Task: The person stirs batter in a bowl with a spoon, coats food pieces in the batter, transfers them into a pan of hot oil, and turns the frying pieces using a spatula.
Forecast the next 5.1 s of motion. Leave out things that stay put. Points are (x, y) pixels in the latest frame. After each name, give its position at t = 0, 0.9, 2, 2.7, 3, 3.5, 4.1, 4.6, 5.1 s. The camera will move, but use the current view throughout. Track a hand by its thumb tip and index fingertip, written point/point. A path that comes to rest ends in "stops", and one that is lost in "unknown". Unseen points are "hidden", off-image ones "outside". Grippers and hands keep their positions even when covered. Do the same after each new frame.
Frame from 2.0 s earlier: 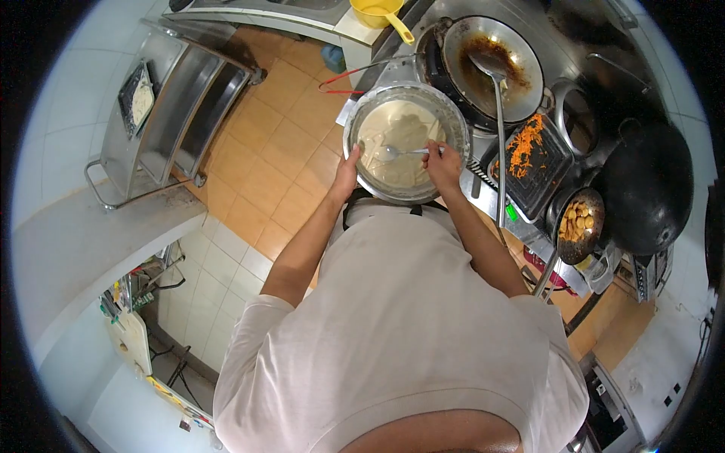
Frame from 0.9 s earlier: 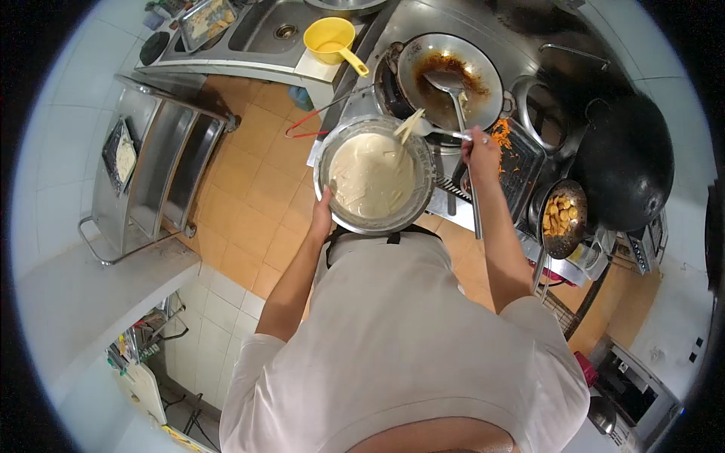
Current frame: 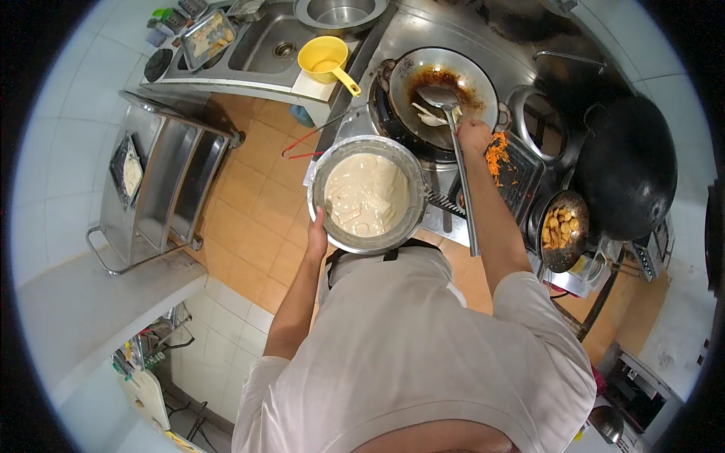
metal spoon: (453, 116) (448, 112) (394, 219) stops
long metal spatula: (459, 153) (459, 153) (467, 133) (481, 138) (497, 122) (471, 147) (504, 137) (476, 159) (488, 145)
bunch of battered food strips: (429, 116) (430, 113) (444, 114) (442, 117) (445, 109) (445, 111) (441, 111) (449, 107) (439, 113)
right hand: (467, 118)/(462, 127) (474, 114)/(470, 119) (478, 209)/(484, 204) (523, 207)/(528, 202) (529, 192)/(533, 188) (521, 217)/(521, 217) (543, 210)/(544, 210) (531, 234)/(530, 239) (536, 220)/(536, 221)

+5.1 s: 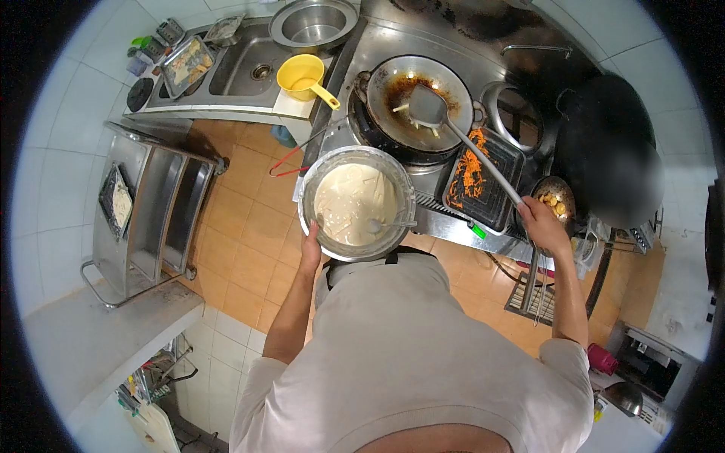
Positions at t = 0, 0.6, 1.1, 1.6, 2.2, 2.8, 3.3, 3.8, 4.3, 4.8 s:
long metal spatula: (467, 142) (451, 126) (443, 122) (444, 123) (487, 131) (485, 149) (478, 156) stops
right hand: (522, 204)/(522, 206) (485, 177)/(487, 179) (469, 174)/(467, 182) (471, 175)/(471, 180) (509, 186)/(511, 182) (513, 209)/(513, 200) (507, 203)/(505, 200) (500, 197)/(493, 192) (512, 212)/(510, 202) (501, 194)/(494, 189)

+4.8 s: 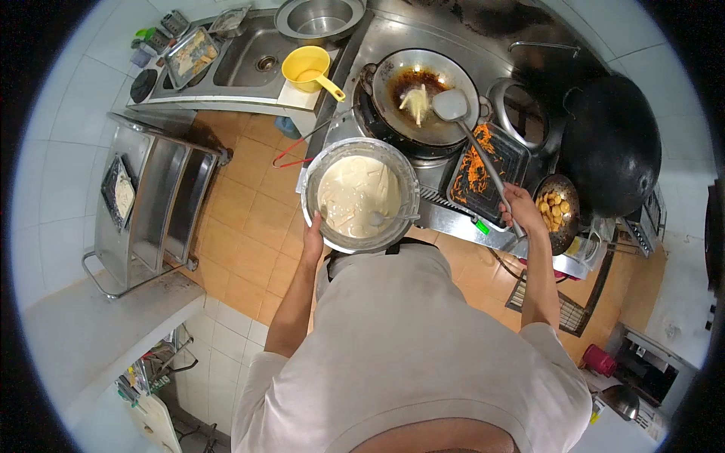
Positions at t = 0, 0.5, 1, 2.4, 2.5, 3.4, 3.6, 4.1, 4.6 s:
right hand: (506, 190)/(499, 185) (519, 210)/(514, 199) (511, 189)/(510, 178) (508, 202)/(506, 191) (506, 207)/(501, 197) (484, 203)/(482, 197) (484, 197)/(487, 188) stops

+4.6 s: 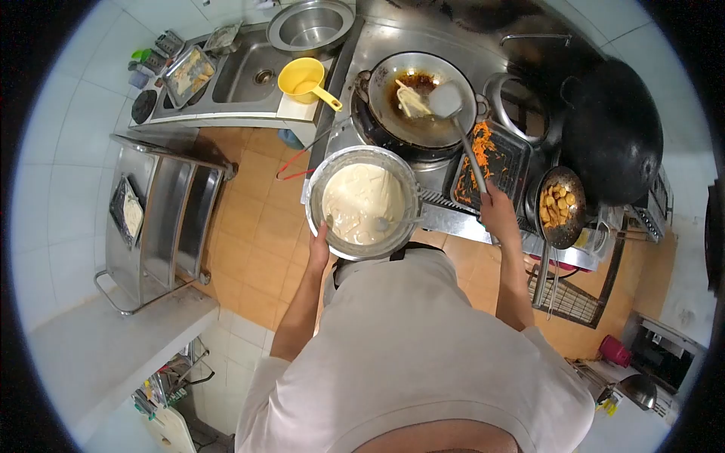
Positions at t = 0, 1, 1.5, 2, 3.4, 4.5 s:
right hand: (484, 194)/(484, 186) (496, 193)/(494, 183) (497, 190)/(499, 175) (498, 194)/(494, 182) (485, 193)/(484, 180) (482, 194)/(478, 183)

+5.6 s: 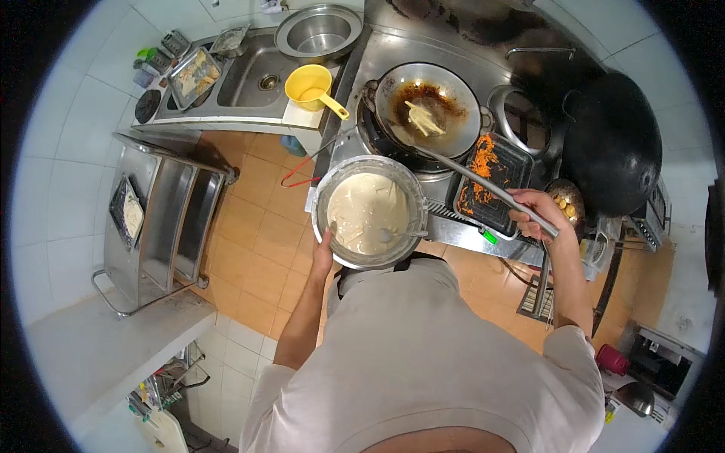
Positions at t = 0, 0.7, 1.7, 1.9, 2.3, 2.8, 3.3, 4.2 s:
long metal spatula: (464, 171) (451, 155) (480, 146) (504, 153) (488, 179) (480, 160) (459, 151) (455, 144)
bunch of battered food strips: (424, 118) (418, 92) (424, 119) (425, 120) (425, 120) (426, 116) (412, 96) (421, 93)
right hand: (518, 195)/(502, 194) (477, 202)/(473, 202) (517, 223)/(518, 200) (537, 210)/(535, 194) (538, 197)/(525, 193) (511, 193)/(506, 183) (493, 193)/(485, 183) (484, 192)/(481, 178)

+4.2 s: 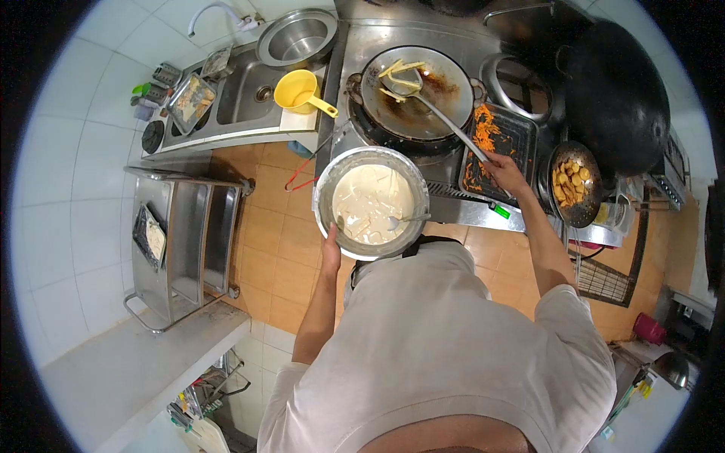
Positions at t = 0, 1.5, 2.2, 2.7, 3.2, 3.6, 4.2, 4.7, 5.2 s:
long metal spatula: (446, 121) (496, 124) (476, 117) (476, 113) (471, 128) (463, 117) (469, 134) (472, 129) (456, 138)
bunch of battered food strips: (400, 77) (412, 104) (410, 103) (404, 104) (406, 103) (403, 104) (401, 105) (396, 103) (394, 97)
right hand: (485, 165)/(479, 152) (540, 181)/(538, 163) (518, 158)/(514, 141) (520, 163)/(516, 144) (513, 175)/(509, 157) (506, 177)/(505, 160) (512, 188)/(511, 170) (511, 187)/(509, 171) (496, 185)/(494, 166)

